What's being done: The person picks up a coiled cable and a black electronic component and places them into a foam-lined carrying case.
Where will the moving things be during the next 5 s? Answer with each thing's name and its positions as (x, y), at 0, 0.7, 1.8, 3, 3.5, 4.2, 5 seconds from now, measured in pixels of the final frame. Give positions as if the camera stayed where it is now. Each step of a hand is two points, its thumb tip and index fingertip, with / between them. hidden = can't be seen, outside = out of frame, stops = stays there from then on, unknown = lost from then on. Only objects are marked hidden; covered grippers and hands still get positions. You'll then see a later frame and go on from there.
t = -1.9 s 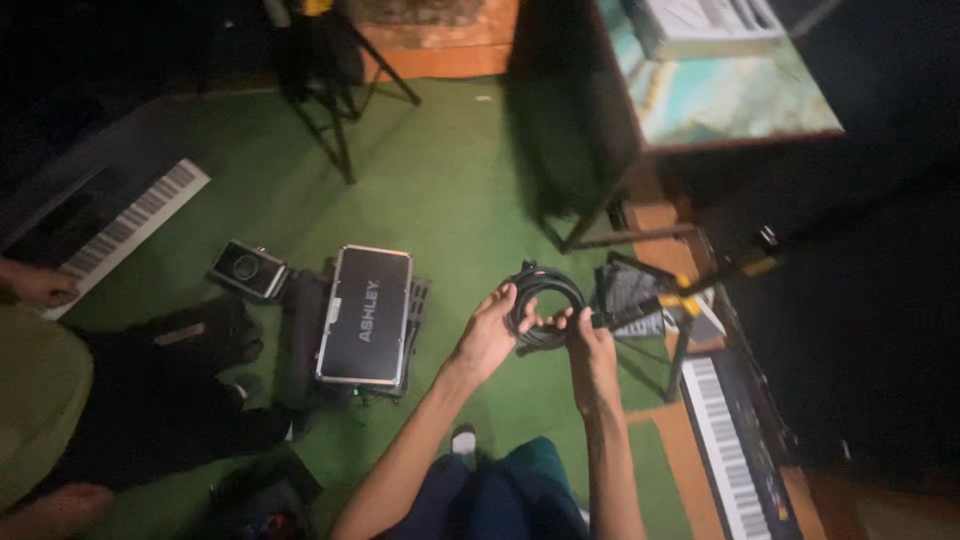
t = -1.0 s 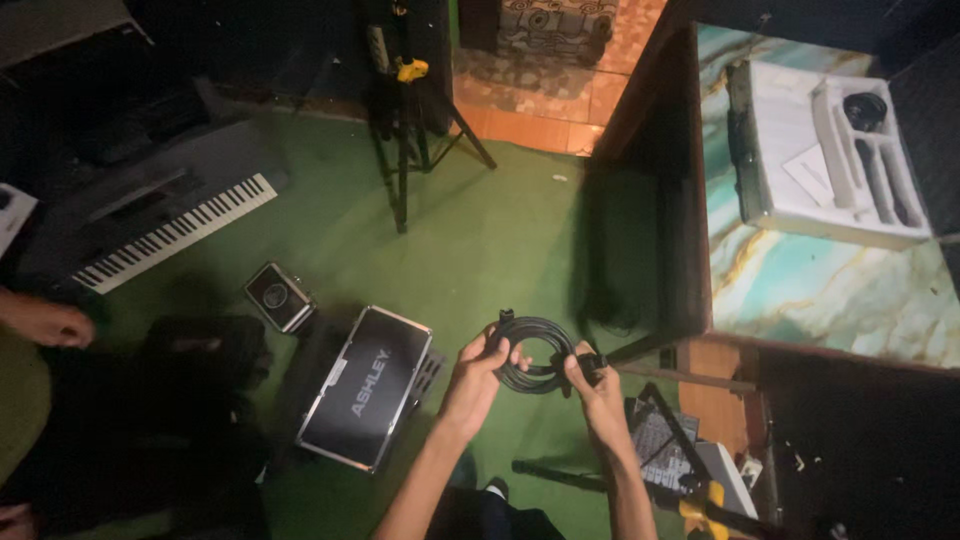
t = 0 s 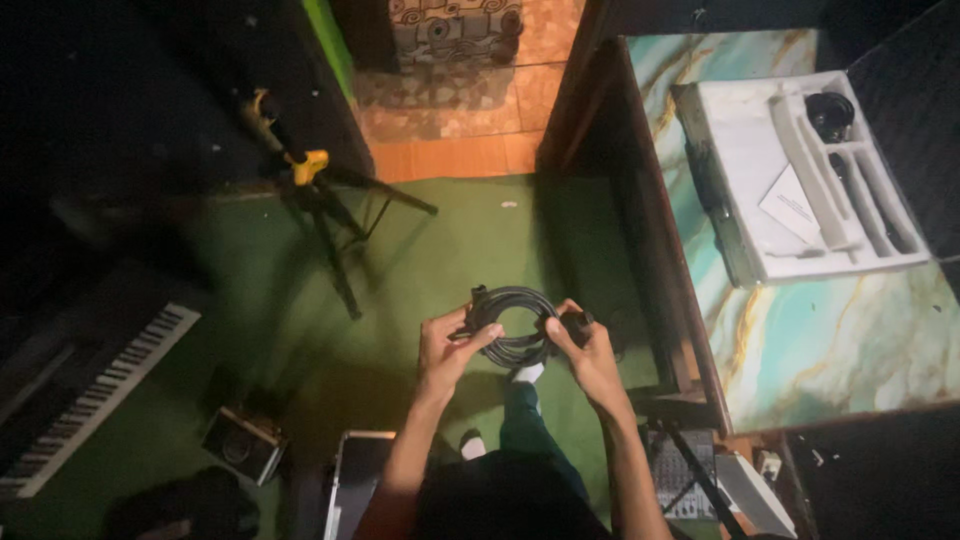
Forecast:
coiled black cable: (514, 326) (606, 116) (786, 11) (843, 67) (849, 83) (844, 98) (851, 96)
left hand: (498, 328)/(498, 308) (590, 124)/(588, 107) (750, 46)/(753, 50) (802, 100)/(807, 106) (808, 115)/(811, 120) (805, 117)/(809, 111) (827, 111)/(828, 97)
right hand: (547, 322)/(550, 329) (633, 134)/(631, 130) (771, 74)/(775, 86) (815, 118)/(816, 135) (819, 133)/(817, 147) (828, 139)/(830, 144) (843, 128)/(861, 126)

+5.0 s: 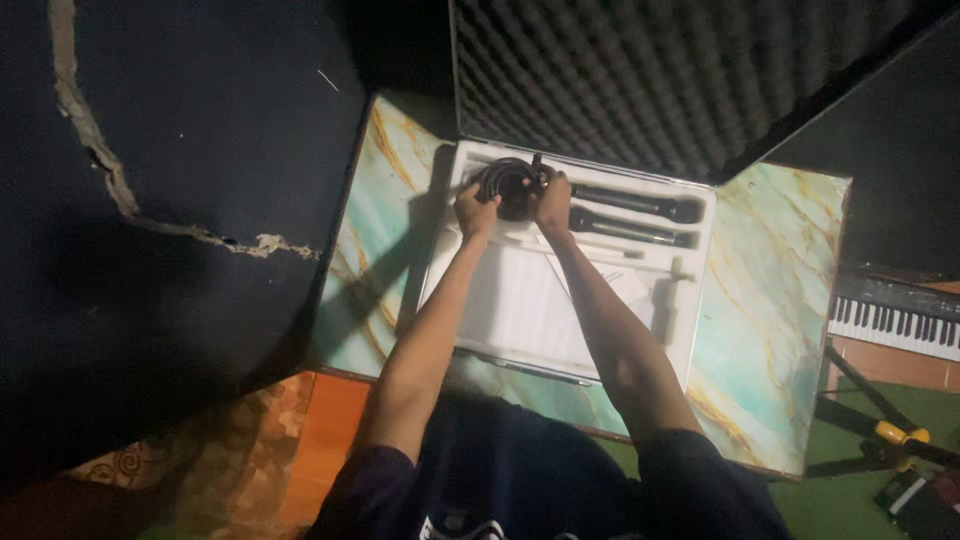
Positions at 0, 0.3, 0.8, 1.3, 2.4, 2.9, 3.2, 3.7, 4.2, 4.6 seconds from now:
coiled black cable: (510, 187) (509, 185) (506, 187) (516, 187) (629, 356) hidden hidden hidden hidden hidden
left hand: (502, 191)/(485, 178) (503, 193)/(487, 178) (497, 184)/(471, 160) (508, 197)/(484, 164) (785, 493)/(824, 477) outside outside outside outside outside
right hand: (530, 183)/(537, 163) (529, 181)/(530, 166) (518, 192)/(542, 155) (539, 199)/(551, 176) outside outside outside outside outside outside

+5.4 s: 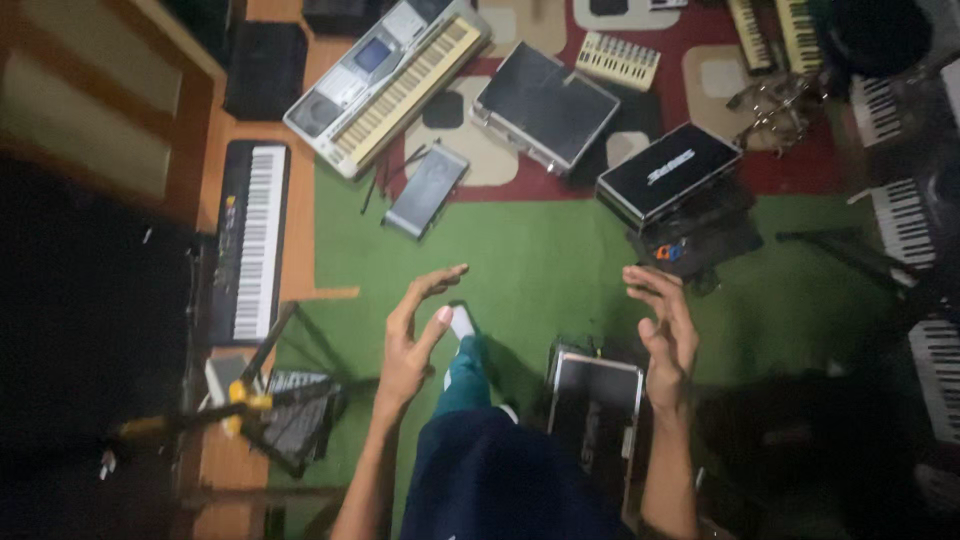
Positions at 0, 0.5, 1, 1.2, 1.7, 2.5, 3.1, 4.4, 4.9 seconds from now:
left hand: (451, 312)/(457, 274) (386, 103)/(391, 71) (353, 1)/outside outside outside outside (337, 44)/(323, 40) (394, 195)/(388, 195) (402, 222)/(391, 226)
right hand: (644, 321)/(637, 270) (569, 89)/(569, 60) outside outside outside outside outside (439, 134)/(433, 125) (454, 151)/(450, 140)

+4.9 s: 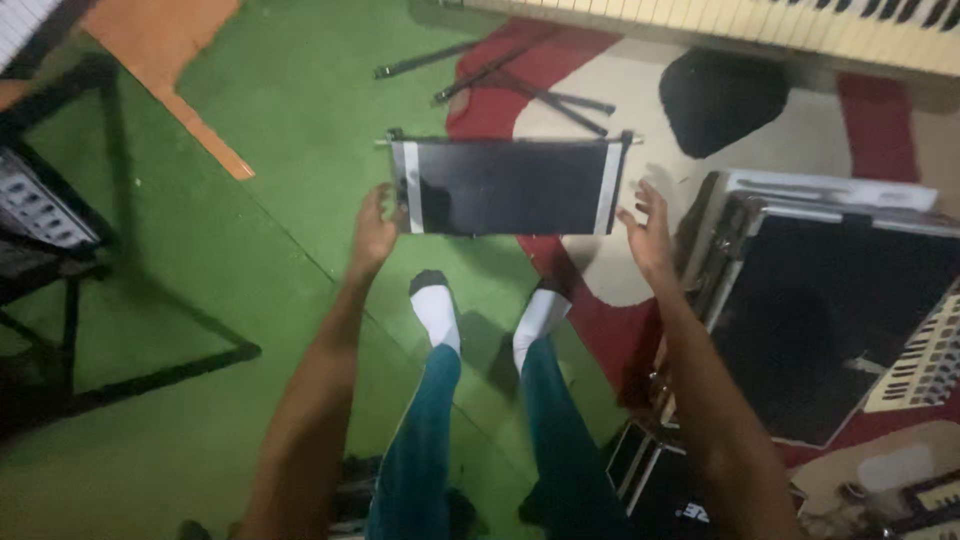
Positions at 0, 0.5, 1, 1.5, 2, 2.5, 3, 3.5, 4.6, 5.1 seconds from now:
black electronic receiver with silver stripes: (509, 186) (508, 186) (508, 190) (509, 189) (506, 210) (515, 234) (539, 290) (628, 512) hidden hidden
left hand: (406, 206)/(388, 182) (420, 189)/(387, 169) (424, 191)/(398, 182) (418, 191)/(399, 184) (407, 188)/(397, 188) (388, 205)/(377, 203) (342, 252)/(341, 237) outside/(96, 348) unknown
right hand: (618, 212)/(643, 183) (597, 189)/(630, 168) (594, 184)/(620, 177) (595, 179)/(620, 172) (598, 214)/(623, 208) (627, 229)/(640, 217) (725, 281)/(734, 251) outside unknown

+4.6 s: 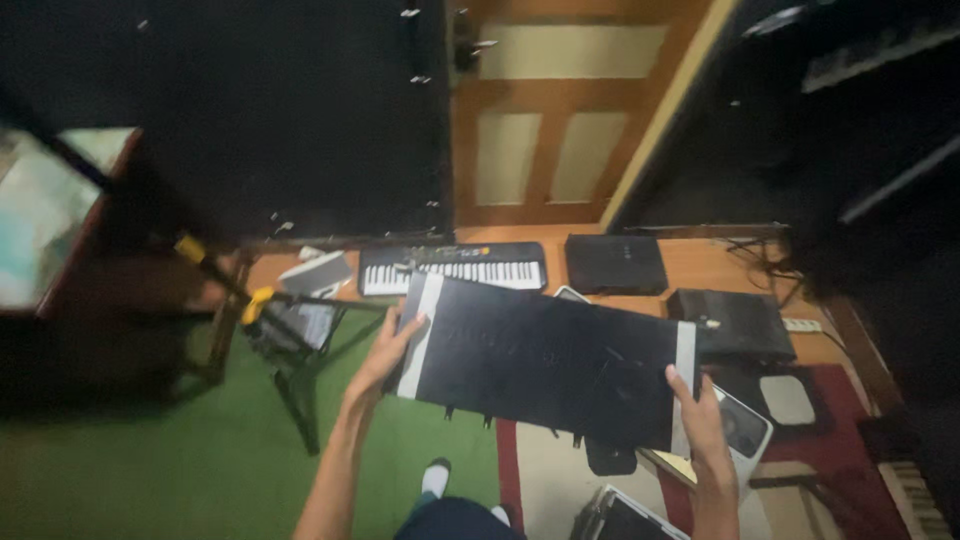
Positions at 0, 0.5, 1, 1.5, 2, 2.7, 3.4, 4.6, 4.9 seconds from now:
black electronic receiver with silver stripes: (543, 360) (426, 358) (247, 403) (102, 481) outside outside outside outside outside
left hand: (422, 319)/(416, 307) (285, 386)/(270, 380) (61, 513)/(44, 505) outside outside outside outside outside outside
right hand: (671, 372)/(677, 368) (546, 310)/(552, 306) (364, 301)/(376, 291) (199, 336)/(220, 321) (104, 357)/(129, 340) outside/(10, 294) outside outside outside

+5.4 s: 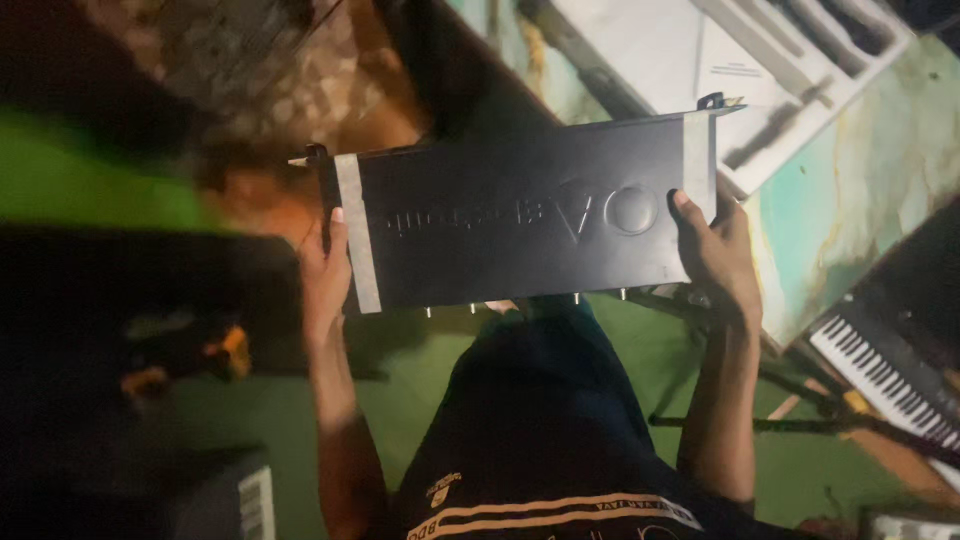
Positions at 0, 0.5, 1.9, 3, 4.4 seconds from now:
black electronic receiver with silver stripes: (523, 213) (626, 121) (690, 60) stops
left hand: (338, 212)/(353, 210) (467, 47)/(460, 54) outside outside outside
right hand: (679, 195)/(686, 174) (757, 174)/(757, 169) (774, 138)/(786, 149) (784, 106)/(797, 114) (762, 122)/(773, 146)

